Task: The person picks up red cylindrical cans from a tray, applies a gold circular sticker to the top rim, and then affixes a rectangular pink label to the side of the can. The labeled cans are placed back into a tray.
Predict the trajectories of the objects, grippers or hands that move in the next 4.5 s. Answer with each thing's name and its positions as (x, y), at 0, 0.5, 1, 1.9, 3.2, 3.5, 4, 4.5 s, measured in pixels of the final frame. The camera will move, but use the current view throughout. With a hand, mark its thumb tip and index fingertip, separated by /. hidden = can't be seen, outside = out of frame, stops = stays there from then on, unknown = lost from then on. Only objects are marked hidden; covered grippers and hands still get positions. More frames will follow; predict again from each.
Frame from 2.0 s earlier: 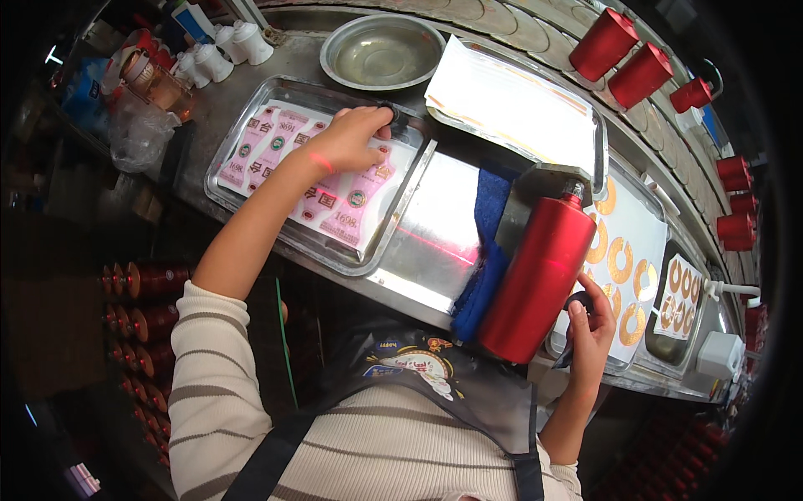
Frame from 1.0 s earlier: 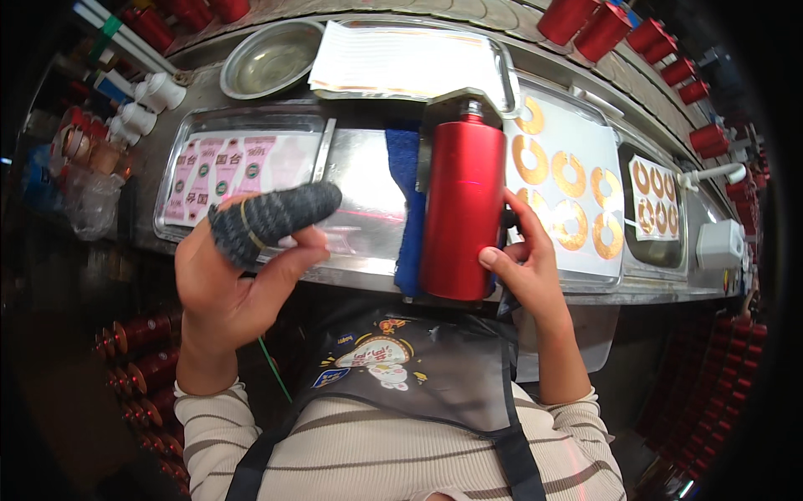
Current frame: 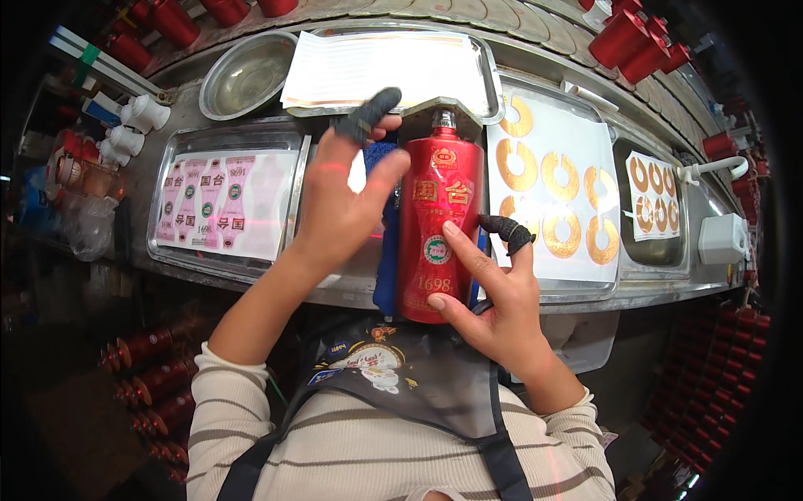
left hand: (412, 170)/(396, 109) (441, 288)/(443, 196) (438, 300)/(435, 202) (425, 300)/(426, 210) (431, 298)/(420, 197) (432, 290)/(425, 193) (434, 290)/(425, 189) (424, 293)/(412, 190)
right hand: (442, 292)/(449, 226) (442, 269)/(453, 193) (442, 264)/(453, 180) (450, 297)/(463, 206) (449, 286)/(466, 189) (451, 270)/(461, 178) (449, 265)/(464, 171) (450, 288)/(468, 194)

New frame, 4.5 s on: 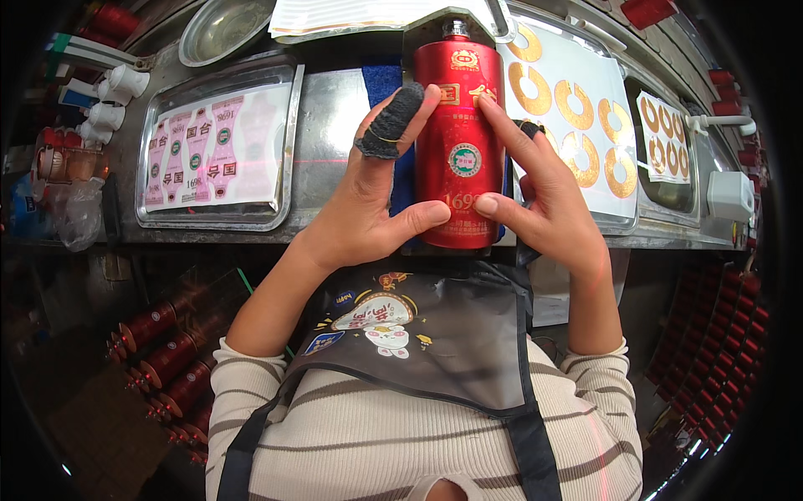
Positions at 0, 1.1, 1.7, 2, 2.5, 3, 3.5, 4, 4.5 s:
dark blue squeegee: (526, 250) (534, 254) (484, 189) (496, 85) (479, 91) (517, 221) (537, 207) (529, 111) (539, 110)
left hand: (447, 218)/(428, 99) (446, 216)/(424, 100) (455, 244)/(412, 120) (455, 241)/(408, 117) (444, 238)/(397, 119) (448, 223)/(401, 140) (436, 256)/(422, 212) (436, 147)/(421, 149) (478, 107)/(452, 91)
right hand: (476, 212)/(489, 108) (497, 208)/(503, 110) (490, 172)/(488, 145) (497, 69)/(491, 38) (486, 132)/(475, 116) (517, 202)/(536, 189) (541, 186)/(556, 176) (527, 87)/(538, 79) (542, 90)/(553, 82)

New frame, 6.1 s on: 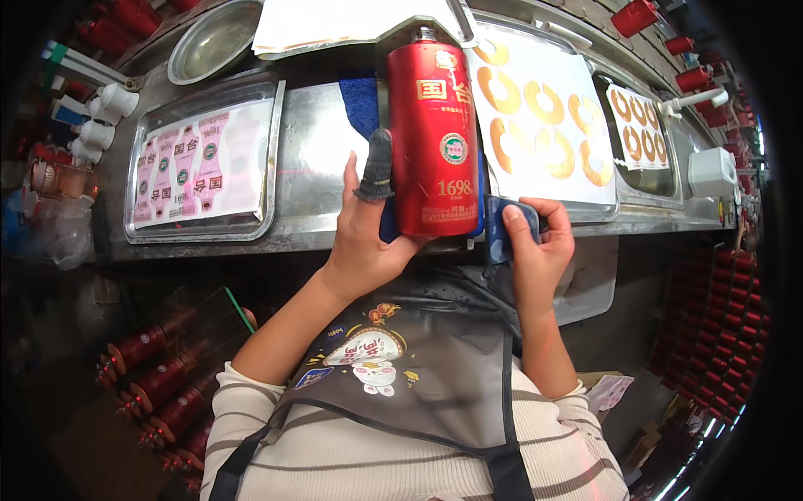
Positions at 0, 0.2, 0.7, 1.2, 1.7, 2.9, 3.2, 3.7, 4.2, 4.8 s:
dark blue squeegee: (508, 228) (496, 223) (497, 139) (521, 124) (508, 128) (583, 76) hidden hidden hidden hidden
thin gold strip: hidden hidden hidden hidden hidden outside (482, 191) (436, 221) (436, 223) (443, 224)
left hand: (437, 238)/(404, 150) (435, 251)/(432, 206) (454, 236)/(417, 147) (252, 70)/(240, 77) (255, 54)/(240, 67) outside (408, 182)/(368, 111) (381, 220)/(356, 178) (373, 206)/(351, 154) (427, 222)/(384, 147)
right hand: (506, 210)/(517, 201) (497, 205)/(508, 195) (497, 119)/(506, 114) (532, 109)/(529, 98) (516, 112)/(514, 103) (521, 18)/(517, 20) (550, 200)/(557, 206) (488, 223)/(496, 228) (482, 216)/(489, 220) (461, 219)/(482, 224)

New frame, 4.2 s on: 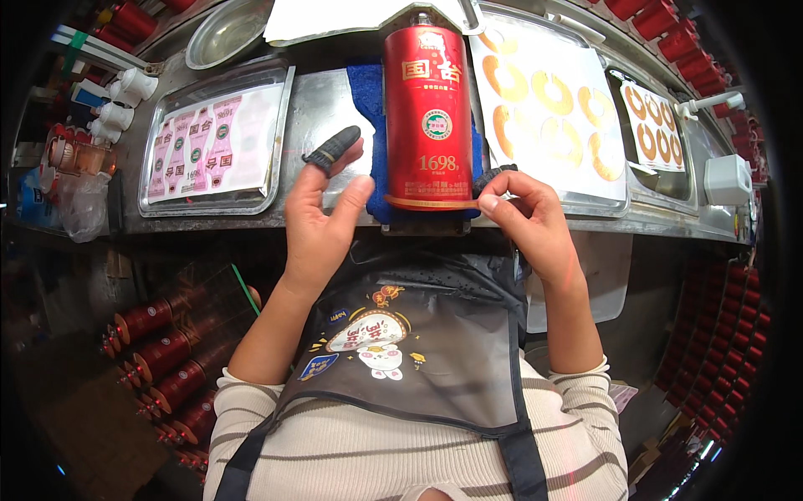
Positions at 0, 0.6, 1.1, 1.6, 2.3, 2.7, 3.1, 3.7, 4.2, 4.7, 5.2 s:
pink label with gold lettering: (435, 111) (437, 112) (435, 114) (437, 113) (435, 114) (434, 115) (437, 115) (427, 113) (434, 112) (431, 118) (419, 97)
dark blue squeegee: hidden hidden hidden hidden hidden (500, 248) (501, 256) (505, 261) (515, 267) hidden hidden
thin gold strip: (432, 204) (437, 206) (434, 206) (436, 207) (440, 206) (437, 207) (444, 208) (434, 204) (450, 199) (422, 200) (457, 197)
left hand: (369, 185)/(350, 135) (419, 201)/(382, 128) (403, 192)/(379, 133) (414, 202)/(383, 133) (420, 204)/(392, 140) (403, 192)/(391, 139) (413, 200)/(393, 146) (451, 259)/(439, 217) (419, 249)/(403, 208) (429, 251)/(406, 237) (445, 206)/(437, 171)
right hand: (478, 199)/(487, 205) (457, 201)/(480, 208) (471, 189)/(477, 201) (458, 202)/(479, 207) (458, 202)/(482, 206) (470, 196)/(486, 199) (467, 200)/(487, 201) (475, 200)/(493, 197) (480, 194)/(498, 193) (465, 195)/(485, 199) (476, 213)/(480, 200)

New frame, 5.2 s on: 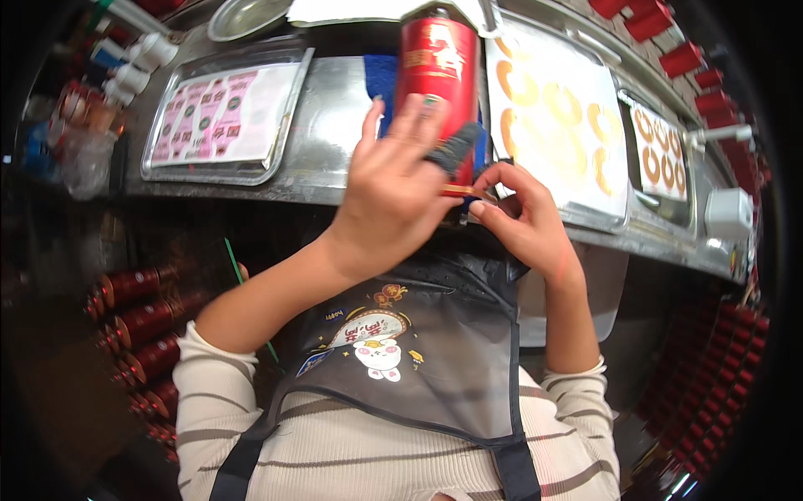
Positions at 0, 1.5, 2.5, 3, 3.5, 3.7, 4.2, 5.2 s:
thin gold strip: (459, 190) (436, 196) (435, 196) (430, 193) (435, 196) stops
left hand: (447, 197)/(443, 161) (395, 225)/(390, 188) (401, 219)/(394, 173) (422, 213)/(448, 189) (402, 218)/(395, 171) (395, 224)/(394, 188) (441, 203)/(464, 178) (408, 221)/(412, 202)
right hand: (476, 209)/(482, 198) (485, 196)/(491, 204) (477, 206)/(484, 211) (482, 199)/(483, 203) (478, 200)/(479, 206) (479, 200)/(481, 206) (479, 200)/(478, 205) (452, 190)/(476, 182)

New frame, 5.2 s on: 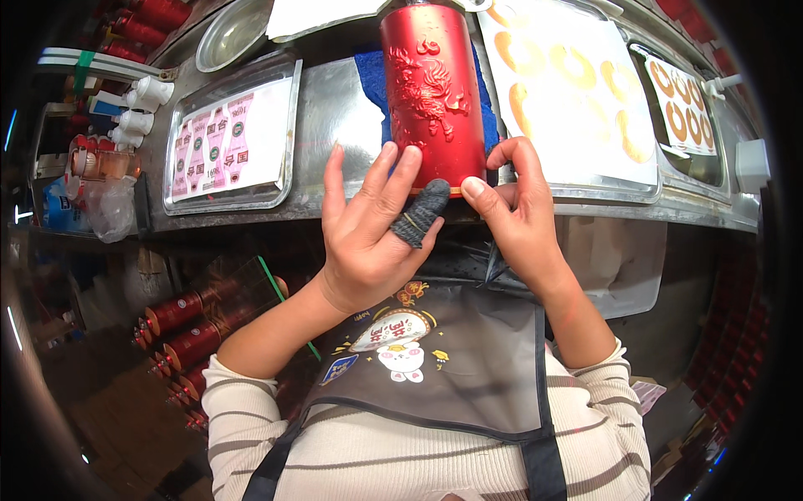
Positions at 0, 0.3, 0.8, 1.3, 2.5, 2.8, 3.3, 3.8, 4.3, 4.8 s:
red cylindrical bottle: (433, 99) (433, 96) (432, 99) (431, 100) (431, 98) (436, 98) (459, 103) (467, 107) (462, 112) (499, 104)
pink label with gold lettering: hidden hidden hidden hidden hidden hidden hidden (481, 96) (480, 99) (508, 88)
dark blue squeegee: (496, 262) (504, 264) hidden hidden (471, 256) (517, 255) hidden hidden hidden hidden
thin gold strip: (454, 190) (454, 192) (453, 195) (450, 196) (421, 195) (444, 198) (480, 202) (480, 180) (473, 188) (508, 180)
left hand: (426, 221)/(425, 203) (448, 197)/(461, 162) (412, 227)/(400, 196) (414, 233)/(405, 203) (431, 222)/(432, 197) (459, 218)/(480, 193) (470, 201)/(462, 153) (481, 193)/(444, 144) (399, 65)/(392, 68) outside
right hand: (465, 184)/(490, 170) (486, 192)/(491, 171) (423, 192)/(473, 147) (422, 191)/(473, 148) (474, 184)/(476, 156) (528, 191)/(524, 169) (507, 234)/(508, 210) (522, 221)/(526, 194) (549, 189)/(543, 158) (498, 205)/(534, 116)

